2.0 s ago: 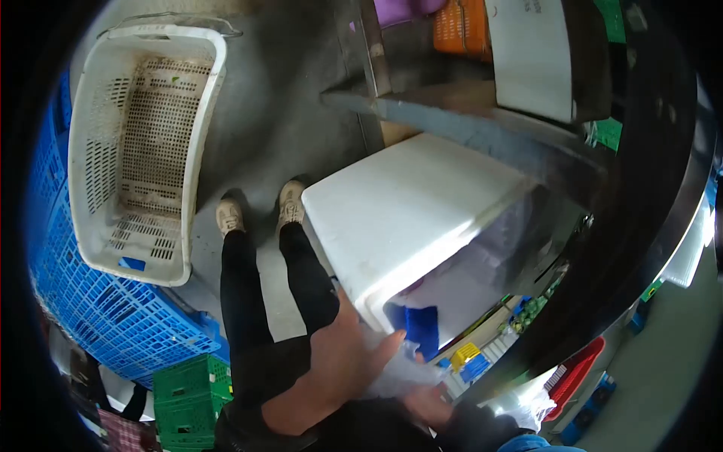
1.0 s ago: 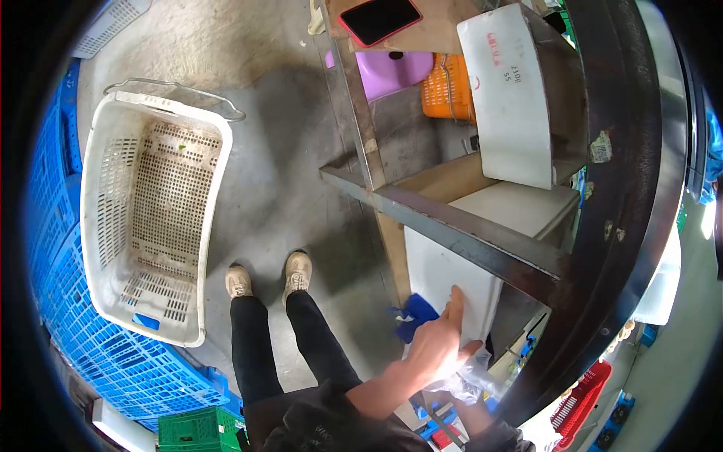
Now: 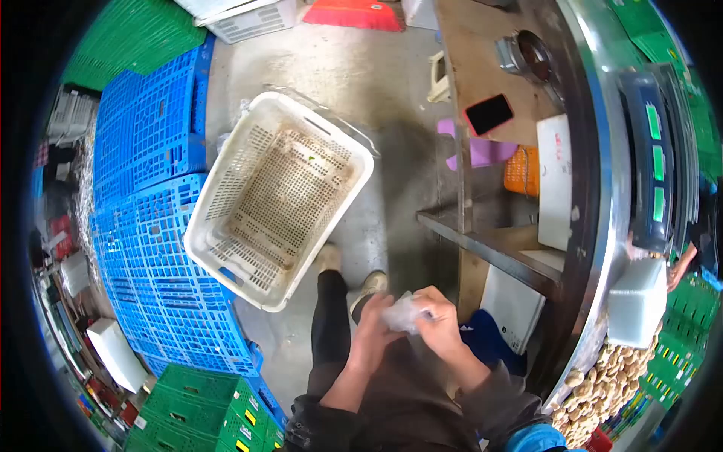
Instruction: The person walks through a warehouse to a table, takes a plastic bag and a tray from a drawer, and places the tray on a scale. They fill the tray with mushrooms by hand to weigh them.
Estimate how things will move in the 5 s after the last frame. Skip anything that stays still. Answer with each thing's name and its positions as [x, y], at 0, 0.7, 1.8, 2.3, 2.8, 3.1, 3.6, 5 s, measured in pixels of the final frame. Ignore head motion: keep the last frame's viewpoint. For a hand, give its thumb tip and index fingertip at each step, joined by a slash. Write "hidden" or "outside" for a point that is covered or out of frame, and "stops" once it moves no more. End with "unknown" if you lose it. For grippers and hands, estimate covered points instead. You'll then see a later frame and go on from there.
crumpled white plastic bag: [404, 313] [356, 242] [307, 276] [334, 170] [335, 174] [334, 145] [312, 162] hidden
white plastic basket: [279, 201] [279, 201] [264, 294] [266, 283] stops
bunch of clear plastic bags: [232, 130] [232, 130] [232, 130] [232, 130] [246, 140] [286, 136] [302, 123] hidden
left hand: [387, 310]/[389, 294] [327, 240]/[325, 232] [215, 305]/[201, 302] [225, 162]/[209, 157] [231, 154]/[221, 147] [279, 159]/[274, 148] [291, 161]/[298, 151] unknown
right hand: [415, 317]/[407, 307] [363, 229]/[359, 215] [295, 271]/[306, 269] [338, 167]/[343, 156] [338, 169]/[342, 173] [341, 145]/[344, 135] [299, 175]/[319, 142] unknown

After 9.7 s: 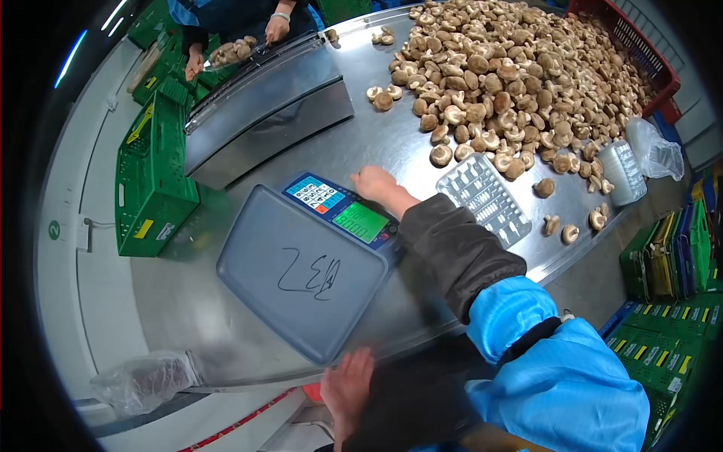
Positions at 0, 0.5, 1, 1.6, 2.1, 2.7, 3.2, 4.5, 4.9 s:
digital scale: [311, 266] [318, 264] [323, 244] [368, 238] [368, 192] stops
stack of clear plastic trays: [485, 199] [485, 199] [485, 199] [485, 199] [507, 209] [519, 232] [573, 197] [574, 189] [578, 191]
left hand: [319, 369]/[348, 355] [265, 358]/[286, 343] [232, 280]/[254, 268] [270, 266]/[293, 254] [368, 332]/[359, 303] [512, 246]/[507, 241] [569, 217]/[570, 223] [437, 317]/[428, 290] [428, 287]/[404, 250]
right hand: [351, 175]/[359, 178] [386, 231]/[393, 236] [413, 222]/[413, 212] [466, 238]/[458, 247] [540, 214]/[547, 193] [567, 268]/[574, 215] [593, 228]/[601, 192] [589, 212]/[608, 185] [598, 215]/[620, 184]

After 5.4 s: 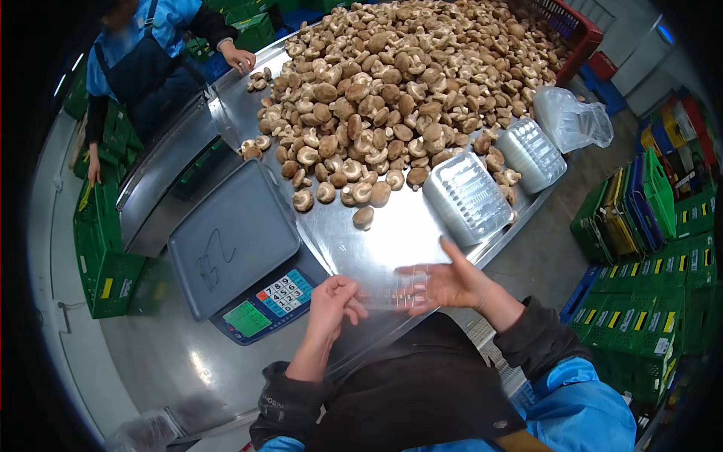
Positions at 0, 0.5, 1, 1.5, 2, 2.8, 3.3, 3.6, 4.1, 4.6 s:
clear plastic mushroom tray: [390, 290] [373, 206] [361, 169] [365, 179] [256, 222] [222, 251] [222, 251] [214, 248] [184, 228] [184, 228]
brown mushroom: hidden hidden hidden hidden hidden [306, 187] [263, 190] [225, 235] hidden hidden
left hand: [357, 286]/[356, 283] [347, 219]/[342, 215] [338, 190]/[329, 181] [343, 210]/[333, 193] [240, 267]/[235, 248] [187, 295]/[180, 285] [198, 279]/[175, 258] [241, 267]/[208, 230] [188, 328]/[180, 319] [196, 324]/[206, 313]
right hand: [436, 248]/[399, 273] [405, 199]/[399, 199] [395, 169]/[389, 167] [415, 178]/[415, 169] [305, 214]/[305, 195] [318, 194]/[302, 184] [268, 201]/[264, 177] [237, 241]/[224, 219] [296, 256]/[307, 226] [298, 219]/[298, 211]

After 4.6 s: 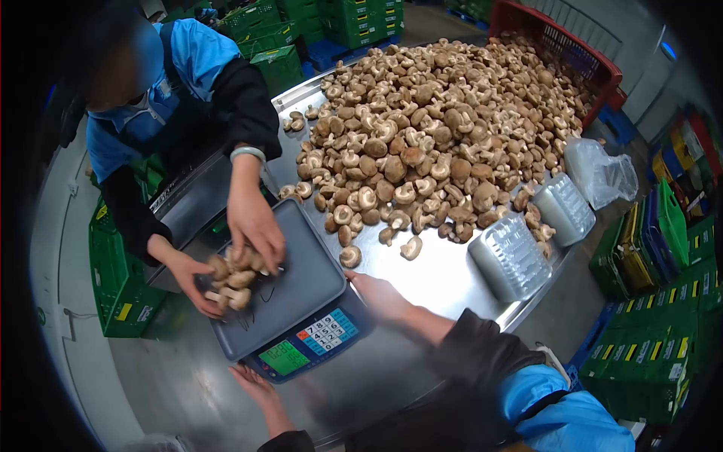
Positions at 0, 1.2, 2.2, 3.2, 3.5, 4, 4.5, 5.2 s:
stack of clear plastic trays: [509, 258] [509, 258] [505, 252] [519, 235] stops
clear plastic mushroom tray: hidden hidden hidden [435, 321] [435, 323] [422, 226] [425, 235] [397, 242]
left hand: [229, 370]/[238, 358] [386, 244]/[343, 237] [441, 277]/[420, 247] [404, 328]/[403, 319] [407, 333]/[403, 323] [397, 243]/[395, 233] [399, 256]/[392, 245] [358, 288]/[354, 269]
right hand: [354, 280]/[350, 269] [354, 239]/[339, 233] [509, 281]/[536, 244] [518, 264]/[524, 229] [481, 323]/[482, 308] [457, 230]/[451, 234] [465, 245]/[457, 245] [451, 248]/[442, 235]

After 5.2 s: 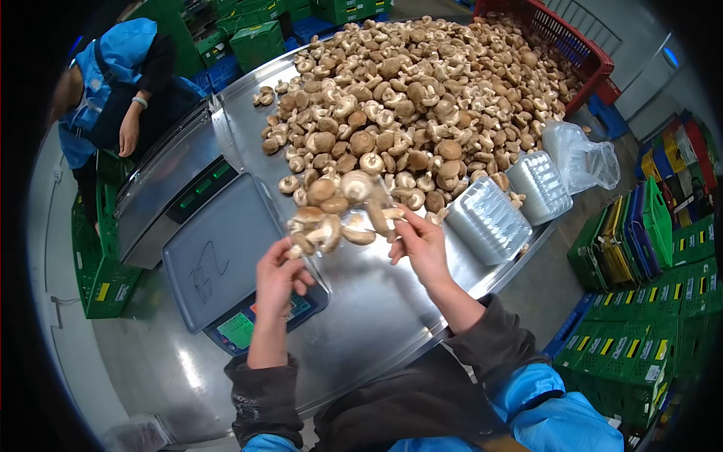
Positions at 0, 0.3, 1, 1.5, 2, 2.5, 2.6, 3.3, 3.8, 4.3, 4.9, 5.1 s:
clear plastic mushroom tray: [342, 215] [257, 246] [234, 260] [217, 264] [217, 264] [232, 259] stops
brown mushroom: hidden hidden [306, 198] [297, 198] [199, 286] [212, 244] [215, 243] [231, 253] hidden hidden hidden hidden
small mushroom: hidden hidden hidden hidden hidden hidden hidden [341, 267] [219, 279] [216, 273] hidden hidden
left hand: [300, 261]/[298, 241] [226, 291]/[224, 271] [212, 304]/[204, 283] [186, 285]/[183, 270] [209, 281]/[195, 263] [225, 268]/[190, 248] [228, 267]/[193, 249] [326, 362]/[317, 344] [329, 367]/[320, 348] [291, 361]/[280, 345] [358, 334]/[351, 314] [406, 304]/[402, 283]
right hand: [396, 223]/[389, 209] [296, 252]/[298, 236] [308, 221]/[288, 208] [297, 210]/[298, 190] [237, 265]/[209, 236] [211, 240]/[210, 222] [215, 244]/[218, 230] [348, 269]/[341, 257] [235, 284]/[213, 263] [260, 297]/[243, 263] [489, 239]/[513, 202] [493, 238]/[515, 205]

